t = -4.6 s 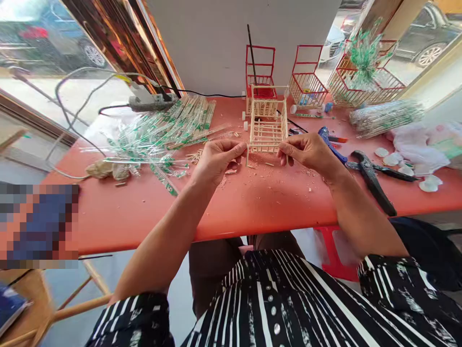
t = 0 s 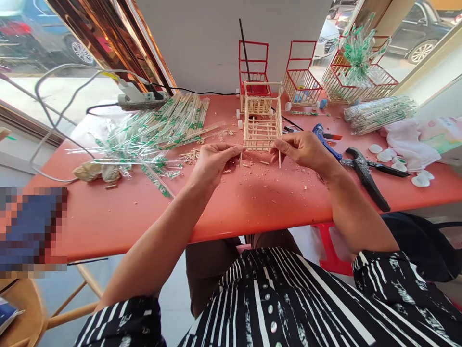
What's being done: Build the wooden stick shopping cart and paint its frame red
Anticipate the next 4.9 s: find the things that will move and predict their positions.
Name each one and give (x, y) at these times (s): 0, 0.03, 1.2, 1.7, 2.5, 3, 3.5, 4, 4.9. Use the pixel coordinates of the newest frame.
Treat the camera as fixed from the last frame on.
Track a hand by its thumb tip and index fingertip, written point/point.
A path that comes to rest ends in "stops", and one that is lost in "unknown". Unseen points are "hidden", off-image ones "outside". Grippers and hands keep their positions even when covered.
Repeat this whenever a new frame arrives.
U-shaped wooden stick piece: (260, 148) (260, 148) (263, 150) (263, 153) (269, 153) (267, 154) (274, 160) (265, 146) (262, 148)
left hand: (248, 148)/(243, 154) (248, 148)/(243, 154) (257, 149)/(248, 158) (256, 152)/(249, 160) (239, 125)/(227, 144) (254, 153)/(251, 146) (265, 155)/(253, 153) (255, 144)/(245, 151) (254, 145)/(246, 147)
right hand: (267, 145)/(271, 157) (266, 147)/(271, 157) (266, 151)/(274, 160) (264, 157)/(270, 166) (265, 153)/(271, 164) (263, 153)/(270, 167) (265, 155)/(271, 172) (288, 107)/(272, 143) (269, 136)/(270, 150)

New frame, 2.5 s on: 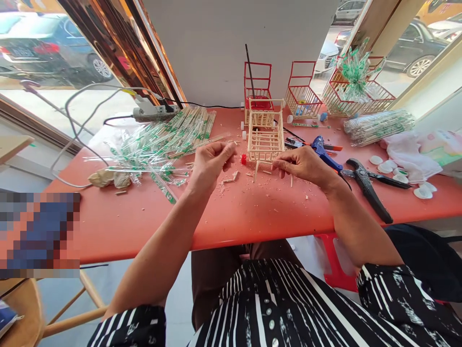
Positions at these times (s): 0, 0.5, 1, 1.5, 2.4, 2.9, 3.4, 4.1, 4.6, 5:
U-shaped wooden stick piece: (271, 163) (269, 164) (276, 170) (267, 156) (264, 159) (263, 156) (257, 151) (259, 141) (267, 127) (271, 137)
left hand: (243, 138)/(232, 154) (256, 163)/(254, 156) (267, 166)/(256, 163) (258, 155)/(248, 161) (257, 156)/(249, 157) (254, 147)/(247, 153) (241, 132)/(242, 154) (249, 145)/(238, 144) (258, 129)/(246, 131) (264, 139)/(255, 147)
right hand: (267, 164)/(273, 173) (265, 164)/(272, 176) (267, 165)/(273, 181) (289, 121)/(274, 154) (271, 148)/(272, 160) (276, 141)/(273, 154) (279, 152)/(267, 149) (275, 152)/(276, 157) (278, 142)/(284, 146) (287, 138)/(287, 147)

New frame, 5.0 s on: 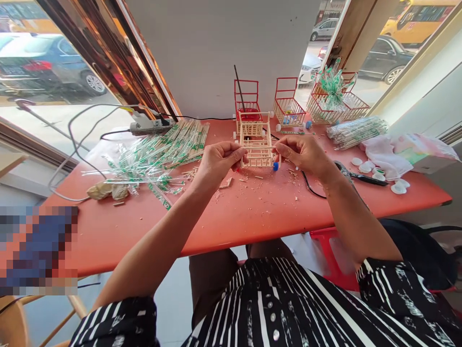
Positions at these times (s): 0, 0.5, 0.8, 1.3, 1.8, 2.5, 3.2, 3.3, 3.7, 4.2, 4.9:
U-shaped wooden stick piece: (258, 147) (256, 162) (255, 164) (254, 165) (255, 163) (253, 166) (254, 166) (253, 166) (254, 166) (258, 163) (253, 167)
left hand: (253, 149)/(245, 156) (245, 165)/(243, 173) (249, 164)/(243, 176) (249, 165)/(245, 176) (246, 166)/(245, 169) (243, 169)/(243, 175) (247, 168)/(243, 174) (246, 168)/(242, 175) (247, 169)/(243, 175) (253, 170)/(245, 174) (245, 168)/(243, 175)
right hand: (272, 147)/(274, 155) (262, 157)/(268, 168) (261, 159)/(268, 169) (259, 159)/(266, 171) (262, 158)/(268, 168) (256, 162)/(265, 173) (259, 161)/(266, 172) (259, 161)/(266, 172) (258, 162)/(266, 172) (264, 156)/(270, 166) (258, 161)/(266, 172)

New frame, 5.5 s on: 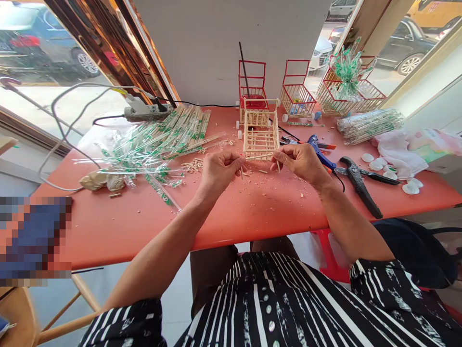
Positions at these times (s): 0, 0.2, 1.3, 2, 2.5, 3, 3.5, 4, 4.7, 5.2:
U-shaped wooden stick piece: (258, 157) (258, 158) (245, 118) (266, 132) (262, 140) (262, 144) (259, 145) (261, 140) (250, 121) (252, 121)
left hand: (247, 158)/(244, 166) (248, 158)/(244, 166) (245, 137)/(235, 147) (257, 131)/(248, 141) (251, 141)/(249, 149) (252, 147)/(248, 156) (245, 150)/(245, 159) (249, 144)/(243, 153) (238, 129)/(236, 138) (239, 130)/(235, 138)
right hand: (266, 154)/(271, 164) (268, 152)/(273, 165) (268, 180)/(284, 196) (278, 118)/(282, 136) (279, 130)/(280, 144) (274, 134)/(278, 148) (270, 137)/(276, 152) (282, 127)/(279, 143) (271, 155)/(269, 150) (319, 158)/(320, 153)

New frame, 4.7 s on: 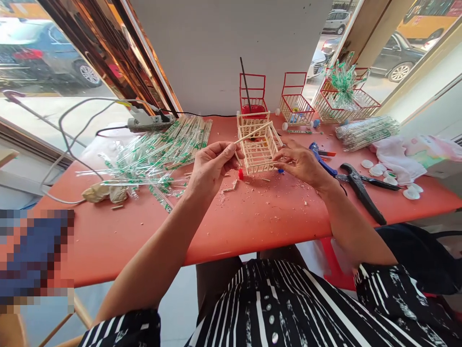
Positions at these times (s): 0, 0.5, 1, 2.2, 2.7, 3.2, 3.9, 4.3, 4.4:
blue hot glue gun: (320, 158) (314, 157) (334, 143) (275, 164) (275, 165) (276, 167) stops
right hand: (272, 164)/(270, 159) (319, 165)/(319, 159) (333, 145)/(327, 147) (280, 171)/(272, 189) (279, 172)/(276, 192) (277, 177)/(281, 191) stops

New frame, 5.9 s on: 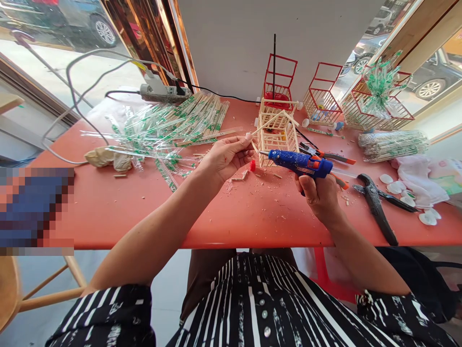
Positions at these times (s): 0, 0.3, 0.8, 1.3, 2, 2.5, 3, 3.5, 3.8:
blue hot glue gun: (300, 164) (299, 165) (299, 164) (300, 165) (343, 142) (341, 144) stops
right hand: (300, 174)/(303, 191) (298, 177)/(301, 191) (298, 175)/(302, 190) (298, 177)/(300, 189) (348, 152)/(320, 171) (342, 155)/(321, 175) (342, 154)/(323, 177) stops

